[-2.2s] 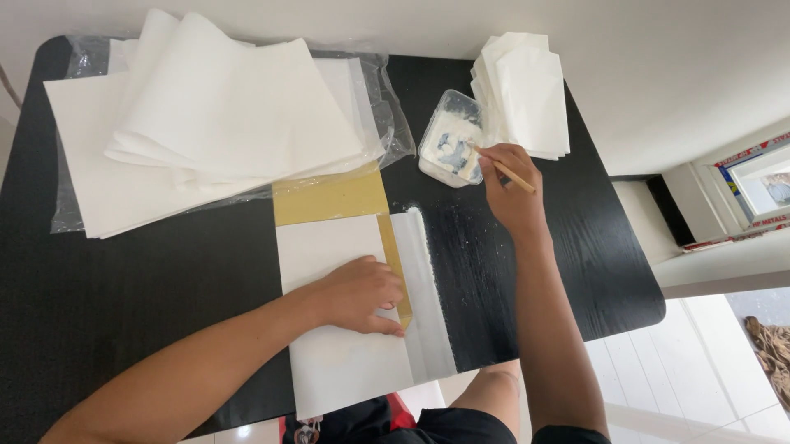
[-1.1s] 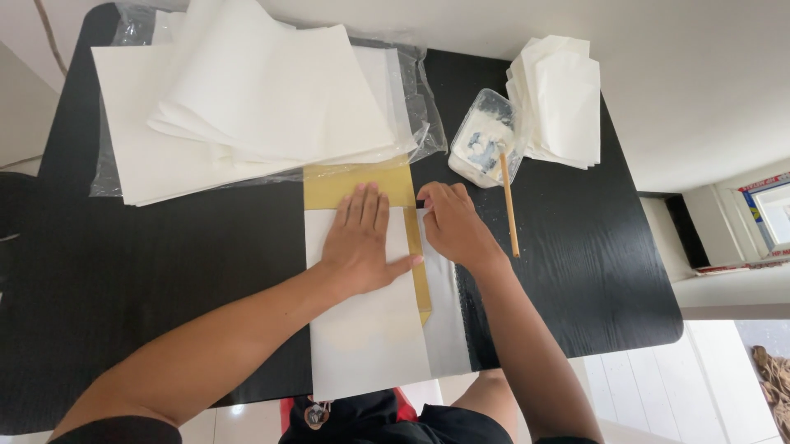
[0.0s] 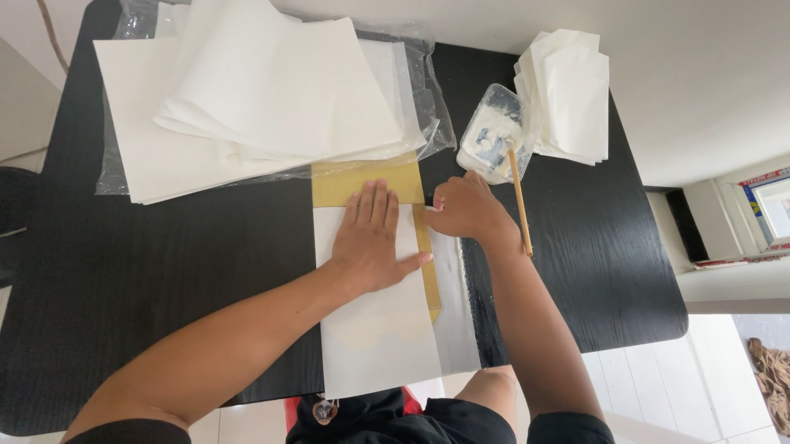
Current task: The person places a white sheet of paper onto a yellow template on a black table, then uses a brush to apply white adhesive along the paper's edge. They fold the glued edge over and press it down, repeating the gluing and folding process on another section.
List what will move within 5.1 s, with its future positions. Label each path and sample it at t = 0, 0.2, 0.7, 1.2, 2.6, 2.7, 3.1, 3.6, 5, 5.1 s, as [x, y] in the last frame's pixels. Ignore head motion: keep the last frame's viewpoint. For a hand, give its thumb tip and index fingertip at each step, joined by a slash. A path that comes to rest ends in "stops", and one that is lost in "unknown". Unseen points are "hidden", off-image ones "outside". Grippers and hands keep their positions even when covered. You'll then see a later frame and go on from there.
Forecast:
white paper sheet (bag): [393, 297] [394, 298] [394, 297] [394, 297] [379, 309] [378, 309] [379, 308] [377, 302] [371, 295] [371, 294]
left hand: [429, 254]/[392, 198] [429, 255]/[392, 199] [431, 257]/[392, 199] [432, 258]/[393, 199] [403, 316]/[393, 251] [404, 317]/[391, 249] [410, 326]/[411, 244] [416, 342]/[406, 242] [396, 406]/[415, 361] [399, 420]/[418, 362]
right hand: [424, 216]/[436, 216] [429, 218]/[441, 216] [435, 226]/[443, 216] [432, 235]/[448, 238] [439, 281]/[431, 256] [432, 286]/[430, 257] [425, 287]/[425, 258] [422, 341]/[427, 282] [417, 382]/[416, 298] [421, 348]/[418, 286]

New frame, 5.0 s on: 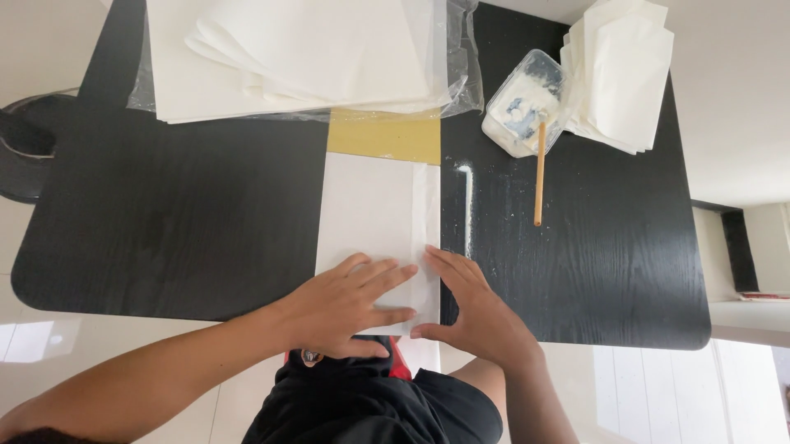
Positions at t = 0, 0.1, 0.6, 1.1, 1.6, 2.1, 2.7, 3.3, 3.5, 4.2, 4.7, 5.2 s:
left hand: [386, 353]/[412, 315] [387, 366]/[414, 316] [395, 356]/[417, 308] [343, 336]/[353, 282] [321, 349]/[327, 311] [365, 343]/[359, 284] [367, 337]/[369, 286] [373, 335]/[374, 280] [368, 331]/[374, 276] [348, 269]/[366, 236] [352, 253]/[350, 218] [353, 254]/[380, 248]
right hand: [410, 333]/[422, 255] [419, 301]/[426, 243] [420, 206]/[416, 175] [433, 292]/[434, 246] [416, 353]/[425, 279] [391, 345]/[407, 280] [392, 339]/[399, 286] [392, 334]/[399, 296] [431, 319]/[405, 283] [410, 272]/[403, 237] [411, 272]/[421, 233] [402, 276]/[411, 244]

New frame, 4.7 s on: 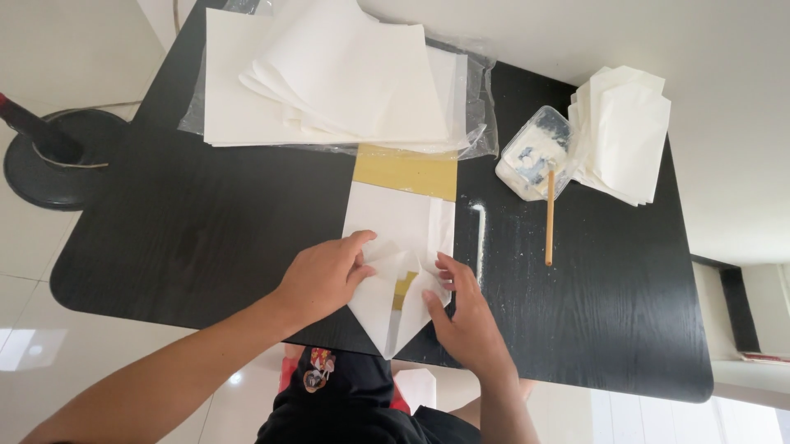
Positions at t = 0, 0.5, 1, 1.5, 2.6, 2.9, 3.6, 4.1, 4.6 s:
white paper sheet (bag): [399, 261] [399, 266] [401, 269] [400, 267] [399, 263] [398, 259] [397, 265] [398, 274] [398, 278]
left hand: [371, 272]/[371, 239] [371, 273]/[397, 269] [371, 269]/[402, 275] [371, 274]/[400, 267] [389, 348]/[385, 281] [386, 350]/[384, 279] [378, 323]/[371, 323] [386, 311]/[375, 271] [374, 288]/[376, 283]
right hand: [427, 293]/[438, 257] [417, 297]/[428, 267] [418, 298]/[428, 266] [416, 297]/[420, 261] [418, 313]/[417, 279] [380, 351]/[409, 293] [407, 328]/[412, 330] [400, 313]/[426, 276] [417, 301]/[418, 285]

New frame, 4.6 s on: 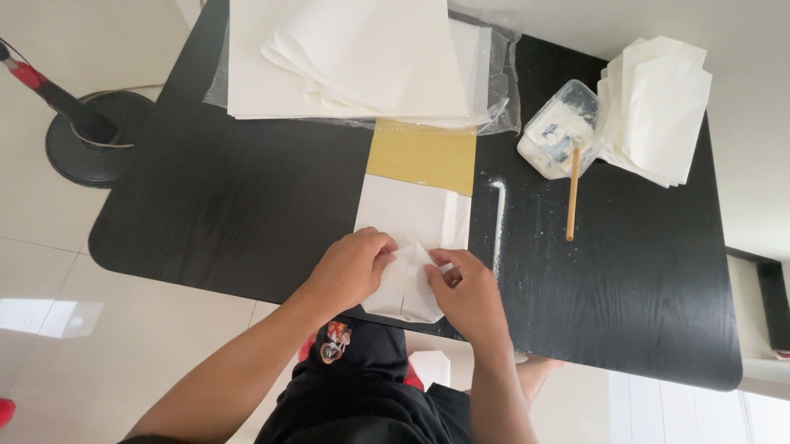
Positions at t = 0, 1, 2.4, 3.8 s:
white paper sheet (bag): [412, 248] [403, 256] [384, 258] [388, 264]
wooden-handled glue brush: [573, 189] [573, 189] [573, 189] [642, 154]
left hand: [388, 257]/[390, 253] [387, 342]/[377, 305] [386, 301]/[379, 299] [390, 304]/[381, 288]
right hand: [431, 271]/[432, 255] [404, 345]/[405, 299] [524, 247]/[568, 213] [618, 163]/[605, 160]

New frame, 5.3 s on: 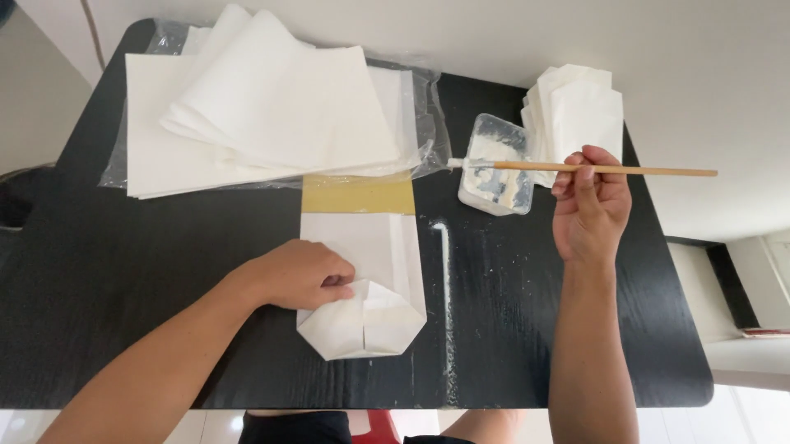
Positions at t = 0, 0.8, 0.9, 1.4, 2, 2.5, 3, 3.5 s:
wooden-handled glue brush: [583, 168] [492, 235] [494, 238] [495, 251] [492, 221] [500, 237] [510, 227] [514, 247]
left hand: [350, 293]/[331, 296] [351, 289]/[336, 286] stops
right hand: [592, 164]/[592, 153] [449, 250]/[448, 245] [448, 252]/[447, 247] [443, 255]/[444, 248] [454, 240]/[460, 231] [429, 255]/[444, 244] [449, 253]/[457, 246] [449, 251]/[453, 246]

